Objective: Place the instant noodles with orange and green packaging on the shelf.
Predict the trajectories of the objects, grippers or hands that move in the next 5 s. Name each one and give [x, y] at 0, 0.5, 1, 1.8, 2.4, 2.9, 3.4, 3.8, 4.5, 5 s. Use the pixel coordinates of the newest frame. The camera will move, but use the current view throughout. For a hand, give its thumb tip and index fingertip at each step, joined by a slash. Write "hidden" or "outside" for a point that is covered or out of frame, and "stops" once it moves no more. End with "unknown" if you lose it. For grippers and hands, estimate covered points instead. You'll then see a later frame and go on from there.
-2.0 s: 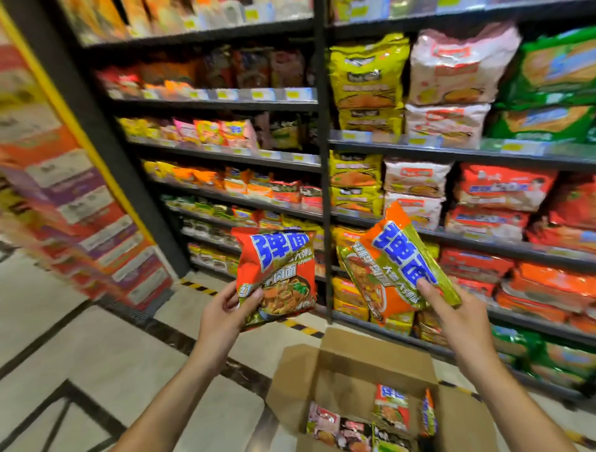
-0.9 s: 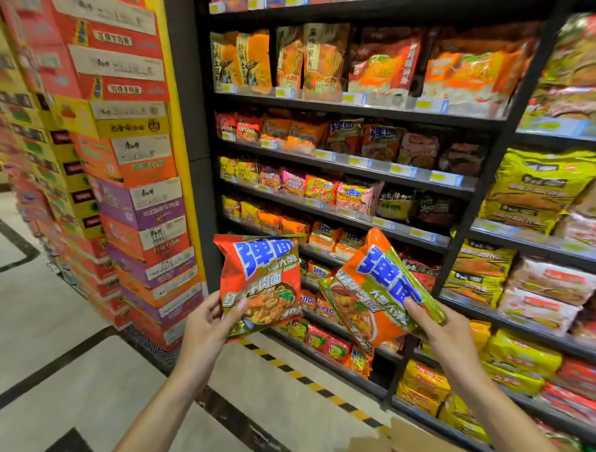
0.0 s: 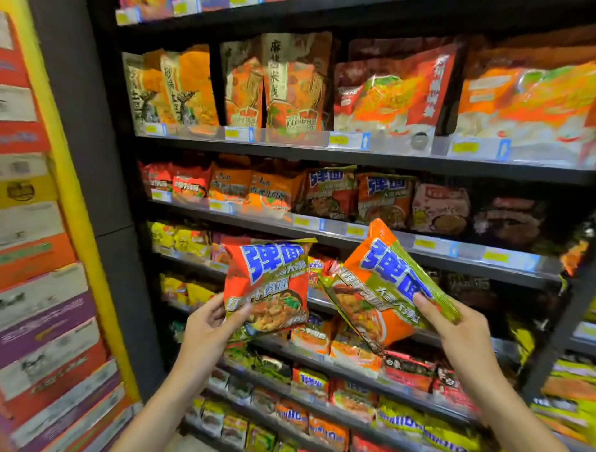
red and green noodle pack: [268, 285] [278, 199] [312, 182] [331, 193] [328, 195] [320, 188] [321, 190] stops
orange and green noodle pack: [384, 287] [351, 223] [359, 205] [396, 191] [372, 181] [367, 198] [381, 204] [371, 197] [374, 198] [374, 201]
left hand: [252, 309]/[251, 292] [263, 215]/[262, 201] [290, 200]/[291, 173] [316, 195]/[306, 196] [306, 196]/[316, 187] [324, 206]/[320, 202] [333, 209]/[330, 206] [336, 212]/[334, 206] [340, 214]/[333, 208] [324, 217]/[332, 202]
right hand: [417, 299]/[411, 298] [373, 228]/[376, 230] [377, 210]/[382, 213] [418, 197]/[418, 196] [401, 198]/[382, 176] [397, 206]/[386, 188] [410, 206]/[415, 211] [357, 214]/[375, 219] [376, 217]/[379, 214] [368, 223]/[372, 201]

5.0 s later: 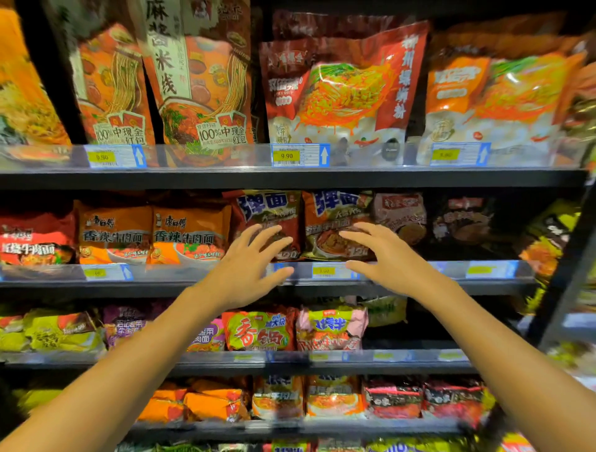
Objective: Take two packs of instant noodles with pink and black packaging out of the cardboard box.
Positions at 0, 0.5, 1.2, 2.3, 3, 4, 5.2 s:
left hand: [289, 269]/[289, 239] outside/[394, 401] unknown
right hand: [346, 263]/[341, 230] outside/[505, 442] unknown

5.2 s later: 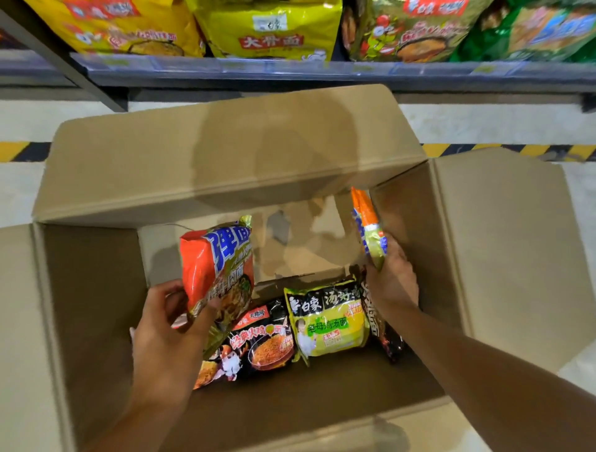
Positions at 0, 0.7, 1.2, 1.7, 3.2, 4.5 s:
red and green noodle pack: [220, 280] [167, 316] [178, 317] [23, 355] hidden hidden
orange and green noodle pack: [370, 233] [317, 248] [327, 235] [338, 241] hidden hidden
left hand: [219, 301]/[195, 285] [166, 349]/[135, 325] [179, 340]/[152, 322] [13, 403]/outside unknown
right hand: [366, 256]/[383, 236] [284, 288]/[328, 243] [320, 266]/[331, 235] [382, 264]/[362, 250] unknown

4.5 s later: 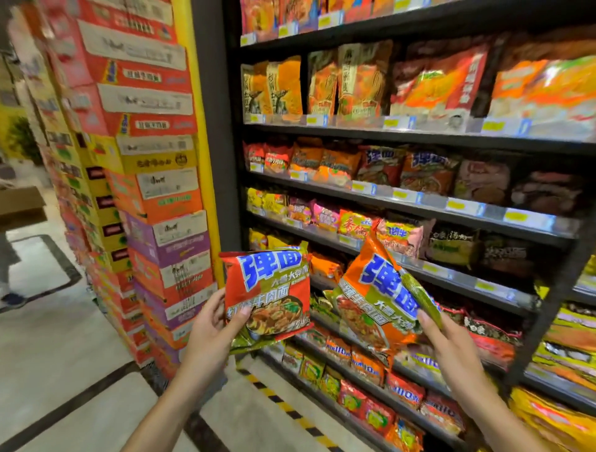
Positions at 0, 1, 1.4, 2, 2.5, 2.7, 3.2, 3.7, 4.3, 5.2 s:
red and green noodle pack: [267, 296] [319, 180] [351, 156] [377, 165] [370, 162] [368, 159] [369, 161] [363, 163] [359, 160] [359, 167]
orange and green noodle pack: [382, 298] [374, 195] [384, 187] [416, 173] [420, 155] [419, 159] [417, 172] [406, 170] [401, 164] [400, 170]
left hand: [251, 307]/[242, 285] [311, 191]/[310, 182] [339, 169]/[338, 154] [368, 170]/[364, 171] [364, 171]/[365, 158] [373, 182]/[380, 168] [381, 187]/[390, 177] [372, 188]/[378, 178] [364, 188]/[372, 178] [377, 270]/[391, 273]
right hand: [419, 312]/[404, 312] [396, 207]/[391, 208] [406, 201]/[401, 200] [437, 183]/[432, 186] [446, 164]/[436, 153] [445, 159]/[438, 148] [449, 179]/[449, 180] [410, 186]/[417, 182] [393, 185]/[404, 186] [395, 305]/[418, 297]

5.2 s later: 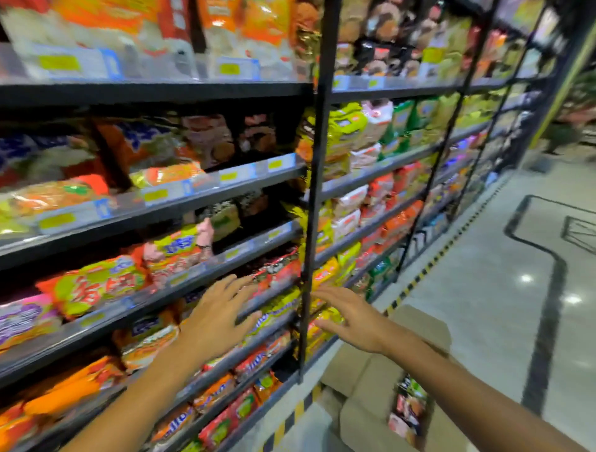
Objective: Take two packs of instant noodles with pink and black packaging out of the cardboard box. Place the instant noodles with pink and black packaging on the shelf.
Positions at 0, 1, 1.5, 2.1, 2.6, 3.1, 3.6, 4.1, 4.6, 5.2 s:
pink noodle pack: [402, 429] [402, 429] [402, 429] [402, 429] [402, 429] [402, 429] [401, 433] [399, 423] [386, 410] [386, 394]
black noodle pack with red label: [410, 406] [410, 406] [410, 406] [410, 406] [410, 406] [410, 406] [410, 406] [410, 406] [408, 408] [402, 385]
left hand: [260, 308]/[253, 294] [572, 435]/[539, 399] [475, 365]/[462, 347] [445, 353]/[426, 347] [421, 377]/[406, 377] [404, 421]/[390, 411] [398, 431]/[382, 428] [399, 424]/[389, 424] [391, 416]/[383, 413] [388, 394]/[381, 390]
right hand: [317, 320]/[312, 291] outside [569, 378]/[548, 354] [483, 335]/[466, 325] [437, 355]/[421, 349] [423, 393]/[409, 385] [424, 404]/[410, 398] [415, 403]/[400, 394] [415, 402]/[396, 393] [406, 383]/[398, 378]

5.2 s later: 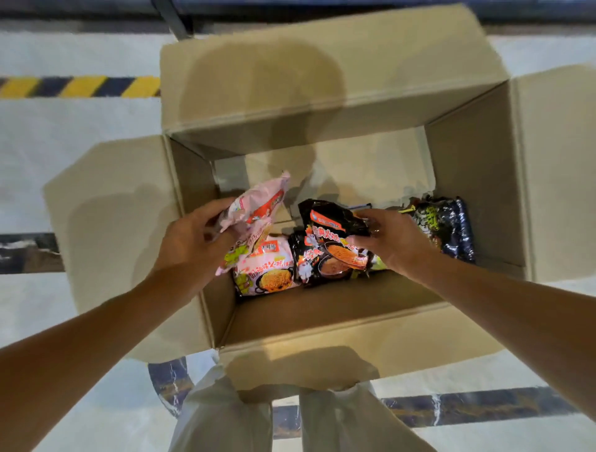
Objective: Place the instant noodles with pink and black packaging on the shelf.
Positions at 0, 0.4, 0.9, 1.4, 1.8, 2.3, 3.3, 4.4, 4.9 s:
black noodle pack with red label: [335, 235] [501, 100] hidden hidden hidden hidden hidden hidden hidden
right hand: [347, 241]/[348, 216] [572, 104]/[583, 11] unknown

